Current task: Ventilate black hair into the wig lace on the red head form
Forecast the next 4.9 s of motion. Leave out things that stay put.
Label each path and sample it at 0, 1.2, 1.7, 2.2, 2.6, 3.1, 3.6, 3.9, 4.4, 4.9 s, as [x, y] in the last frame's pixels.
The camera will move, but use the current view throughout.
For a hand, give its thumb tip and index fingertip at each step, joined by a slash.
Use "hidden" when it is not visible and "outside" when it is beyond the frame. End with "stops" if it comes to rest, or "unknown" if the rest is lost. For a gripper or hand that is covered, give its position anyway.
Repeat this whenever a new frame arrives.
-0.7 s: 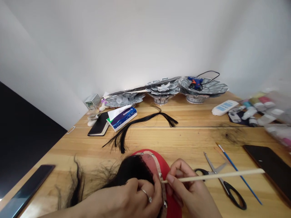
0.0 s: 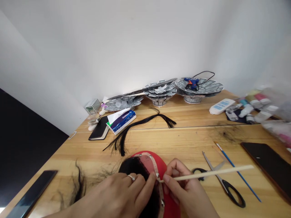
wooden-handled ventilating needle: [207, 174] [204, 173] [202, 172] [201, 171] [201, 171] [200, 171] [201, 171] [202, 172] [208, 178] [205, 174]
left hand: [138, 195]/[152, 177] [142, 195]/[153, 176] [148, 201]/[156, 184] unknown
right hand: [161, 170]/[168, 180] [160, 170]/[168, 179] [162, 170]/[168, 178] [161, 170]/[167, 178] [160, 169]/[167, 177] [161, 170]/[167, 179] [160, 170]/[168, 178] [160, 171]/[167, 178] [160, 174]/[156, 161] [159, 172]/[159, 178]

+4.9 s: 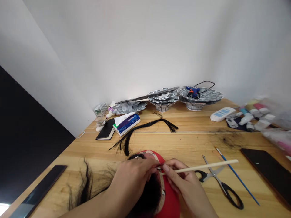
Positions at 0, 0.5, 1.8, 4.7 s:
left hand: [147, 166]/[156, 169] [172, 173]/[170, 150] [155, 174]/[159, 175] [145, 185]/[158, 175]
right hand: [162, 164]/[161, 171] [162, 168]/[163, 172] [161, 166]/[164, 176] [162, 162]/[166, 178]

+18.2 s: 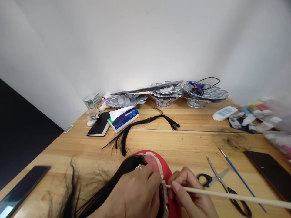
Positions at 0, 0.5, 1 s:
wooden-handled ventilating needle: [230, 196] [228, 190] [222, 185]
left hand: [151, 187]/[159, 189] [151, 188]/[157, 193] [147, 193]/[155, 197]

